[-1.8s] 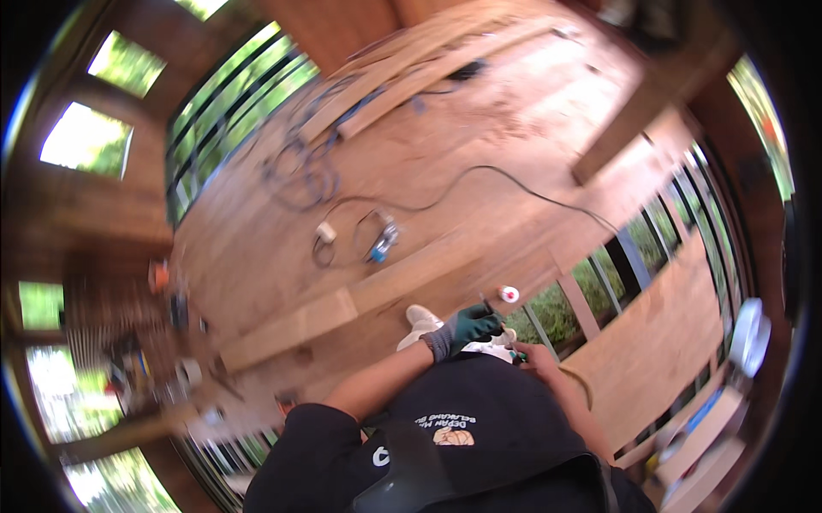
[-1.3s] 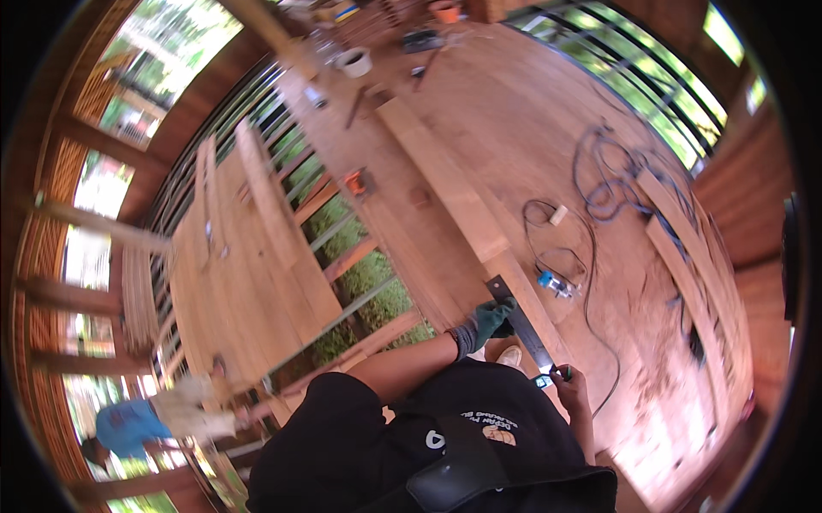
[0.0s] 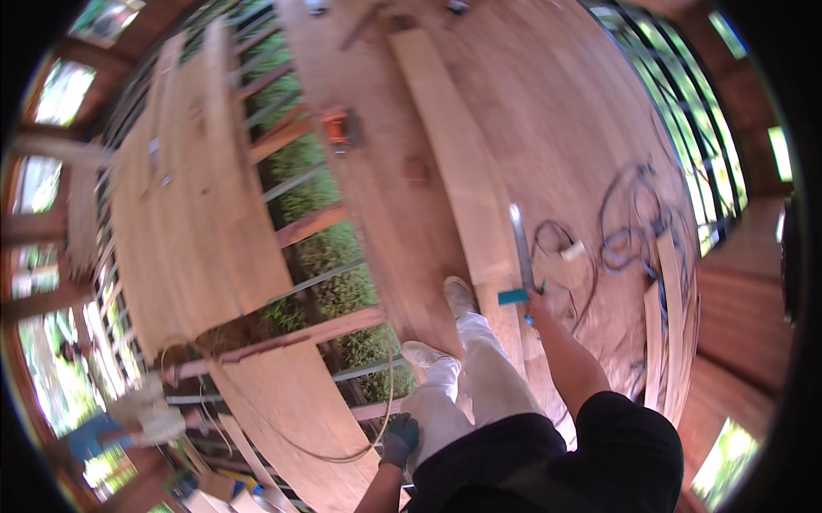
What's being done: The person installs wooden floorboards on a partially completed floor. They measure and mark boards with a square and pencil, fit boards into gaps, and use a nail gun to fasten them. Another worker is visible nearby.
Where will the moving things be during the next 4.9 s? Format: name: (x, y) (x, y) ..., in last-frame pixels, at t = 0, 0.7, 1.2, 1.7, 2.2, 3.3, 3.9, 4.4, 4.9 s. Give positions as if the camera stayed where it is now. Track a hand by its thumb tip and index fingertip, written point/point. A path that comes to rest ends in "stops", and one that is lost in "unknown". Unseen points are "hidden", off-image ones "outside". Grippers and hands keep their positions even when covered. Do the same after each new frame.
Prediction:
try square with teal handle: (523, 263) (522, 222) (528, 230) (513, 219) (522, 219) stops
green pencil: (541, 289) (541, 263) (532, 278) (533, 237) (547, 225) hidden hidden hidden hidden
left hand: (414, 419)/(409, 416) (430, 396)/(424, 393) (439, 403)/(433, 397) (440, 398)/(433, 391) (448, 395)/(441, 391) (302, 370)/(305, 369) (142, 290)/(146, 290) (146, 253)/(151, 257) (133, 167)/(138, 171)
right hand: (527, 290)/(529, 290) (531, 261)/(533, 261) (533, 283)/(534, 282) (534, 243)/(535, 238) (547, 324)/(551, 321) (363, 164)/(368, 167) (295, 226)/(298, 223) (223, 225)/(228, 226) (188, 164)/(193, 165)

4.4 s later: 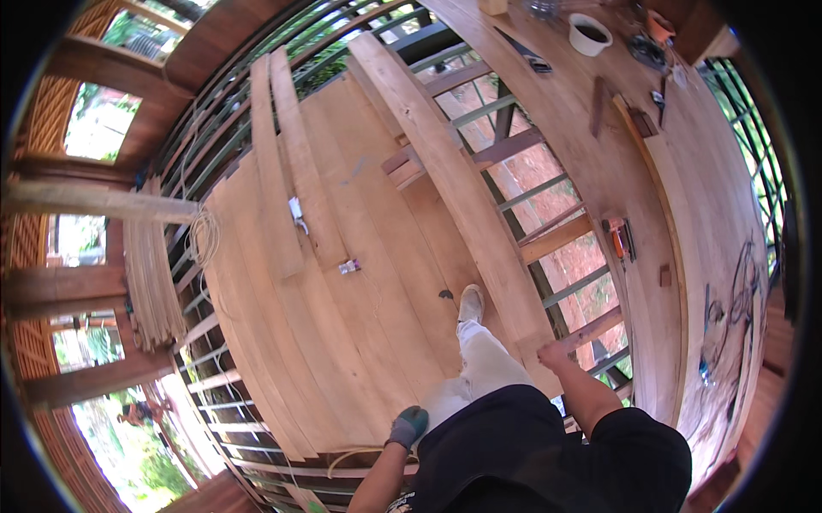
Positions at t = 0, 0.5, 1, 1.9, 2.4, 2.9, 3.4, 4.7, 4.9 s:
long wooden floorboard with a knot: (456, 180) (456, 180) (456, 180) (446, 166) (435, 154) (417, 138) (421, 154) (435, 214) (449, 251)
left hand: (420, 408)/(417, 408) (380, 295)/(378, 295) (365, 236)/(360, 234) (382, 208)/(383, 206) (389, 210)/(389, 207) (392, 219)/(389, 217) (391, 221)/(390, 219) (406, 153)/(403, 150) (407, 151)/(404, 145)
right hand: (538, 359)/(542, 358) (493, 293)/(492, 291) (467, 276)/(467, 282) (474, 216)/(481, 210) (464, 217)/(471, 211) (454, 223)/(458, 218) (450, 229)/(454, 223) (444, 238)/(448, 236) (456, 253)/(470, 250)

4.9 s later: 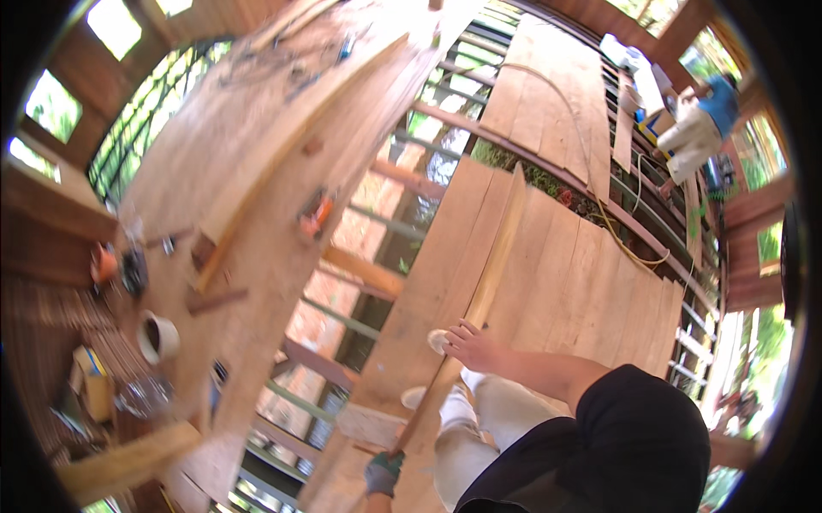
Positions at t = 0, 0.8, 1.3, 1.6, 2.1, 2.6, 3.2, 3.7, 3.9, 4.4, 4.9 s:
long wooden floorboard with a knot: (456, 359) (473, 243) (493, 153) (502, 103) (517, 57) (532, 32) (530, 7) (519, 22) (514, 26) (507, 29) (504, 11)
left hand: (400, 454)/(395, 459) (442, 317)/(407, 345) (474, 192)/(444, 218) (487, 128)/(460, 148) (526, 76)/(509, 89) (525, 39)/(519, 54) (520, 16)/(518, 27) (521, 19)/(522, 28) (517, 23)/(517, 32) (513, 28)/(514, 38) (501, 25)/(498, 36)
right hand: (457, 356)/(445, 347) (615, 336)/(615, 334) (620, 242)/(620, 245) (627, 240)/(625, 244) (643, 168)/(643, 171) (600, 38)/(600, 40) (531, 14)/(530, 22) (524, 31)/(523, 35) (520, 33)/(518, 37) (514, 35)/(512, 39) (510, 20)/(508, 24)

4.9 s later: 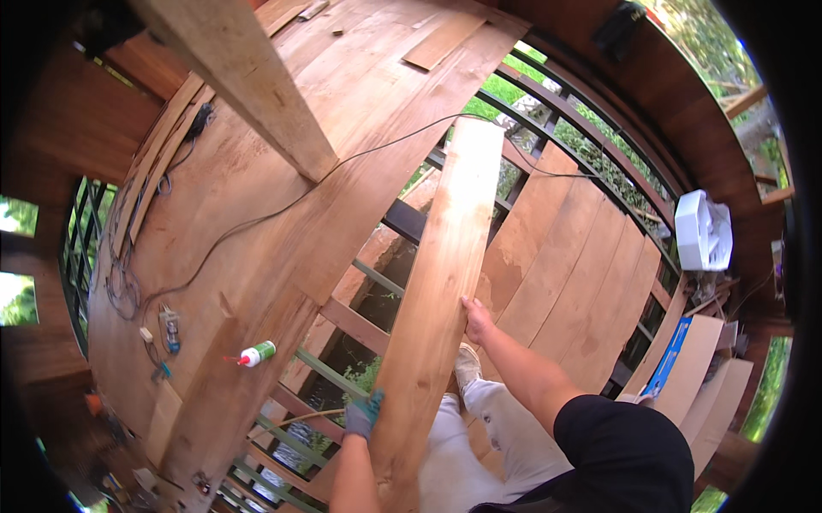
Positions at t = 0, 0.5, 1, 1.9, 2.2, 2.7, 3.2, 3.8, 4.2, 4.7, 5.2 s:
long wooden floorboard with a knot: (432, 314) (425, 281) (425, 257) (437, 242) (421, 260) (393, 314) (380, 299) (346, 342) (332, 358) stops
left hand: (383, 390)/(372, 403) (379, 346)/(367, 363) (359, 348)/(350, 362) (388, 285)/(376, 297) (378, 301)/(367, 310) (375, 310)/(361, 316) (362, 287)/(352, 285) (313, 376)/(297, 388) (323, 378)/(307, 390) (299, 400)/(293, 410) (294, 424)/(300, 426)
right hand: (463, 298)/(458, 299) (443, 294)/(434, 304) (425, 313)/(425, 325) (437, 273)/(428, 275) (454, 248)/(445, 252) (467, 211)/(457, 216) (458, 204)/(469, 211) (364, 210)/(372, 213) (334, 226)/(340, 222) (416, 193)/(417, 191) (248, 259)/(249, 255)

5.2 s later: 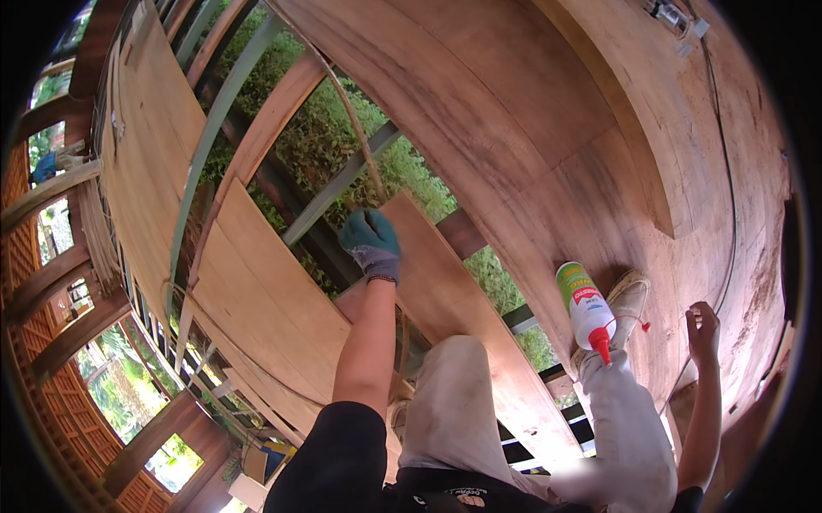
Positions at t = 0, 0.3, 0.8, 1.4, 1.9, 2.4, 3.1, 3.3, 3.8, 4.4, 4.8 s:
try square with teal handle: outside outside outside outside hidden hidden outside outside (213, 287) (357, 222) (370, 247)
green pencil: hidden outside outside hidden hidden hidden hidden hidden hidden hidden (436, 284)
long wooden floorboard with a knot: (475, 327) (475, 327) (475, 327) (475, 327) (475, 327) (475, 327) (475, 327) (475, 327) (475, 327) (500, 379) (485, 379)
left hand: (374, 211)/(368, 215) (371, 208)/(360, 210) (465, 56)/(428, 45) (473, 58)/(430, 44) (463, 53)/(417, 40) (475, 108)/(485, 86) (316, 498)/(330, 490) (280, 507)/(302, 507) (221, 337)/(225, 325) (346, 256)/(351, 245) (361, 278)/(362, 272)
right hand: (693, 309)/(694, 309) (725, 198)/(725, 200) outside outside unknown

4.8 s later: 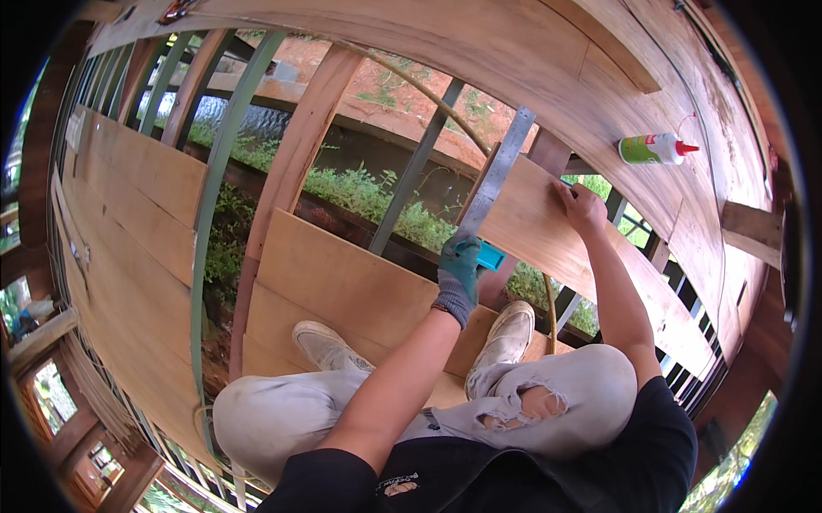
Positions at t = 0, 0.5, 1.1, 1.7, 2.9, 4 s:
green pencil: (566, 185) (573, 191) stops
left hand: (477, 244)/(473, 238) (476, 239)/(472, 229) (473, 234)/(468, 224) (471, 233)/(469, 221) (469, 231)/(468, 220) (470, 226)/(471, 217)

